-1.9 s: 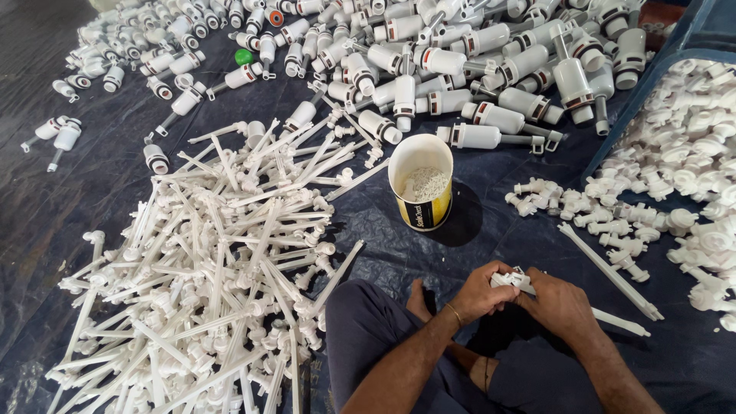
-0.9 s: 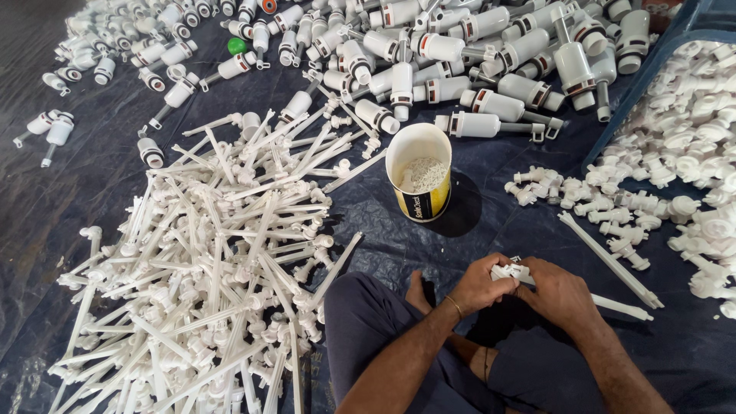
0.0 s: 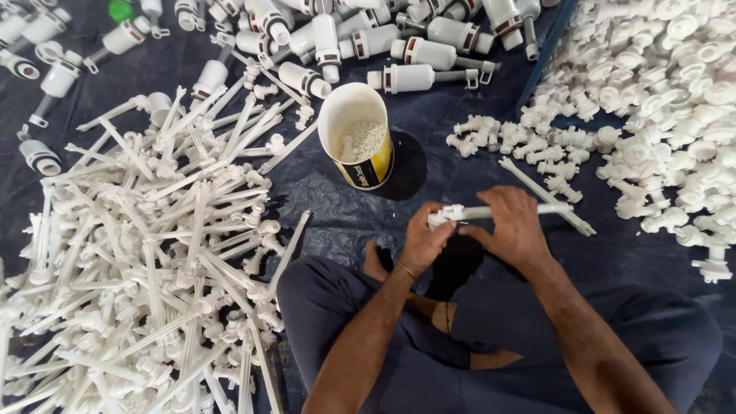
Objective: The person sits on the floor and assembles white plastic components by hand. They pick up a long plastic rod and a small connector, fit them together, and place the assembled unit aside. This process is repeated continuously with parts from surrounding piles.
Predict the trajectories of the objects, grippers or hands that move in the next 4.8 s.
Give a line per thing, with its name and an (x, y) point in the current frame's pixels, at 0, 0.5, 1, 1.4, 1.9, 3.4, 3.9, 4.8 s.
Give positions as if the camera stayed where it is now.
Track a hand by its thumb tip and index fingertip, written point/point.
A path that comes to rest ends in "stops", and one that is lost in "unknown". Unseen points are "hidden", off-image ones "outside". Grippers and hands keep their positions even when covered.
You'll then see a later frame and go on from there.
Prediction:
white plastic rod with connector attached: (501, 212) (464, 188) (443, 199) (446, 195) (453, 199) (489, 196) (498, 191) (509, 226)
left hand: (453, 222)/(450, 213) (436, 213)/(424, 206) (440, 212)/(430, 204) (442, 210)/(431, 198) (442, 213)/(433, 200) (443, 221)/(450, 211) (441, 219)/(448, 213) (442, 214)/(443, 224)
right hand: (466, 228)/(480, 194) (478, 218)/(473, 213) (459, 228)/(452, 221) (461, 225)/(457, 218) (455, 219)/(453, 212) (457, 221)/(460, 219) (459, 222)/(460, 219) (453, 230)/(457, 222)

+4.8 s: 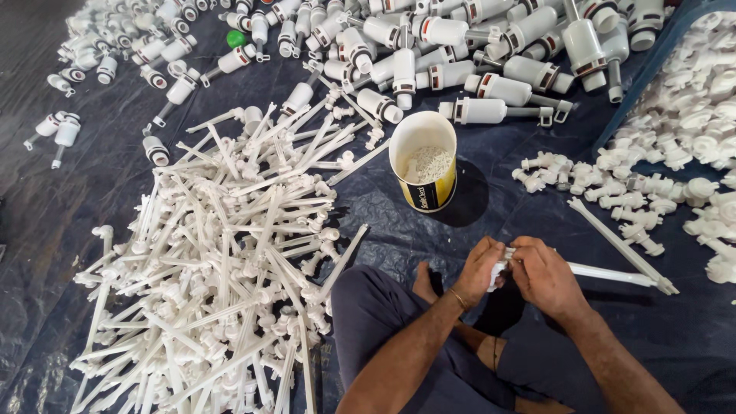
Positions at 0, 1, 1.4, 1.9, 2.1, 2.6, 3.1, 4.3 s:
white plastic rod with connector attached: (573, 268) (589, 265) (589, 265) (590, 265) (573, 244) (543, 225) (554, 213) (575, 277)
left hand: (500, 245)/(500, 255) (521, 272)/(519, 263) (522, 274)/(520, 268) (523, 274)/(520, 267) (516, 264)/(510, 256) (513, 257)/(505, 242) (526, 269)/(520, 243) (532, 271)/(513, 260)
right hand: (511, 262)/(516, 254) (524, 247)/(532, 246) (526, 248)/(535, 249) (526, 246)/(535, 246) (536, 245)/(542, 242) (518, 255)/(523, 254) (526, 250)/(531, 252) (514, 270)/(520, 255)

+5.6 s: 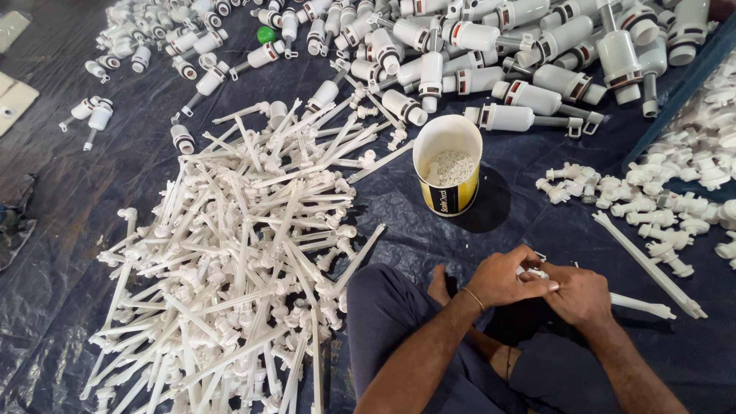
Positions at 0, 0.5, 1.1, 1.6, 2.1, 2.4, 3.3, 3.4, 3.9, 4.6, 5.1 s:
white plastic rod with connector attached: (598, 294) (604, 285) (601, 283) (601, 283) (601, 284) (600, 283) (602, 289) (598, 274) (593, 289) (580, 275) (591, 280)
left hand: (551, 287)/(534, 263) (551, 270)/(532, 255) (551, 271)/(532, 259) (552, 271)/(532, 258) (552, 270)/(532, 258) (552, 270)/(531, 257) (533, 236)/(524, 252) (534, 238)/(524, 254) (534, 243)/(521, 261) (523, 237)/(519, 256) (546, 261)/(536, 267)
right hand: (531, 276)/(536, 264) (541, 267)/(552, 264) (542, 268)/(550, 262) (543, 266)/(552, 265) (543, 266)/(554, 265) (541, 266)/(552, 263) (574, 122)/(603, 65) (545, 115)/(575, 56) (503, 117)/(532, 34) (585, 288)/(589, 279) (598, 288)/(593, 271)

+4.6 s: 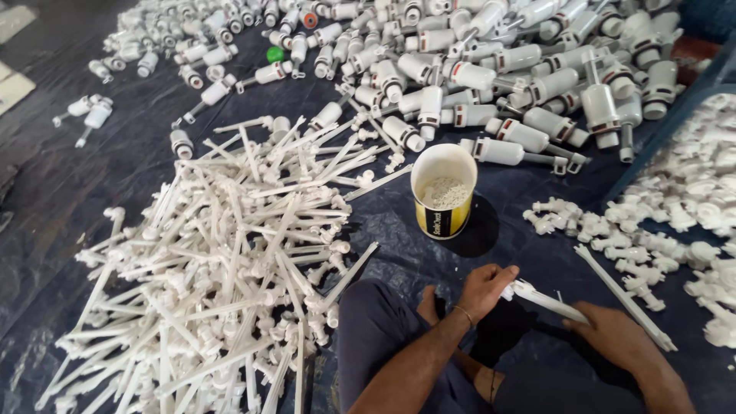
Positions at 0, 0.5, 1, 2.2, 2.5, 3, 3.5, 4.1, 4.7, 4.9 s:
white plastic rod with connector attached: (563, 309) (573, 315) (575, 317) (578, 314) (572, 305) (507, 238) hidden hidden hidden hidden
long white plastic rod: (624, 298) (624, 298) (624, 298) (624, 298) (624, 298) (624, 298) (644, 289) (563, 285) (596, 265) (589, 276)
left hand: (513, 268)/(508, 286) (534, 293)/(523, 299) (535, 301)/(518, 303) (537, 301)/(521, 302) (529, 289)/(515, 289) (499, 262)/(498, 262) (516, 274)/(509, 272) (530, 305)/(537, 264) (509, 273)/(497, 260) (512, 276)/(494, 257)
right hand: (568, 323)/(571, 315) (580, 324)/(575, 308) (579, 328)/(572, 313) (586, 327)/(576, 308) (580, 311)/(572, 293) (605, 287)/(591, 271) (633, 304)/(651, 288) (556, 290)/(555, 296) (581, 274)/(586, 262) (569, 271)/(580, 272)

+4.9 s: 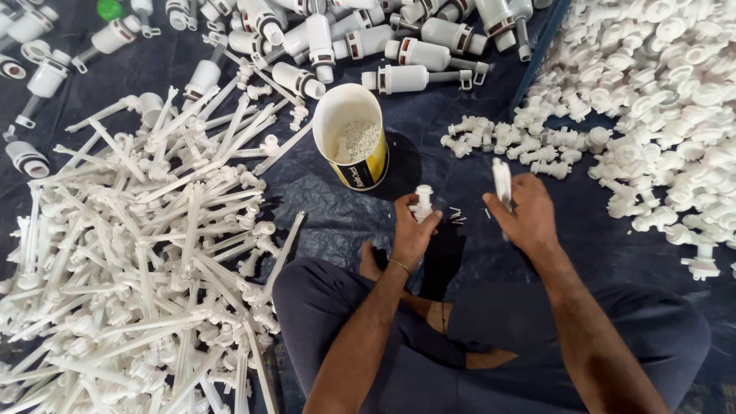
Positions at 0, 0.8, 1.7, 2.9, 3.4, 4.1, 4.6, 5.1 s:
long white plastic rod: (505, 198) (512, 230) (525, 241) (525, 243) (525, 239) (460, 177) (460, 188) (488, 196)
small white plastic connector: (422, 204) (435, 213) (453, 228) (452, 227) (454, 231) (409, 202) (418, 208) (434, 216)
left hand: (439, 214)/(420, 199) (439, 213)/(438, 195) (464, 232)/(465, 222) (459, 230)/(459, 226) (464, 236)/(463, 228) (420, 205)/(410, 200) (429, 210)/(420, 204) (445, 215)/(436, 205)
right hand: (488, 196)/(498, 193) (480, 210)/(487, 199) (456, 241)/(476, 224) (457, 236)/(474, 223) (458, 244)/(475, 225) (472, 219)/(471, 218) (460, 211)/(459, 202) (453, 211)/(452, 206)

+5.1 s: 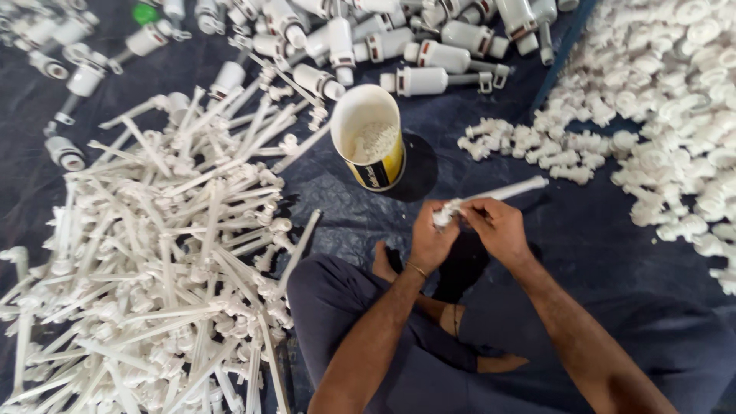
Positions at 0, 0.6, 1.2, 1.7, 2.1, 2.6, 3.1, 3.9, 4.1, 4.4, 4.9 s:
long white plastic rod: (500, 194) (498, 189) (495, 188) (495, 186) (496, 188) (496, 184) (530, 233) (529, 238) (535, 231) (534, 232) (508, 212)
small white plastic connector: (445, 214) (446, 213) (447, 216) (447, 215) (450, 216) (454, 220) (462, 224) (460, 227) (462, 234) (462, 234) (439, 208)
left hand: (456, 213)/(447, 203) (456, 215)/(446, 203) (461, 216)/(449, 206) (462, 216)/(450, 207) (462, 219)/(451, 206) (468, 228)/(454, 208) (470, 239)/(461, 215) (468, 238)/(460, 221) (463, 246)/(459, 231) (464, 247)/(460, 229) (455, 219)/(435, 196)
right hand: (464, 209)/(464, 203) (459, 213)/(462, 206) (460, 214)/(466, 210) (462, 213)/(465, 212) (462, 216)/(468, 213) (461, 218)/(467, 214) (465, 230)/(475, 221) (458, 225)/(473, 228) (460, 232)/(471, 231) (462, 232)/(469, 231) (493, 218)/(497, 209)

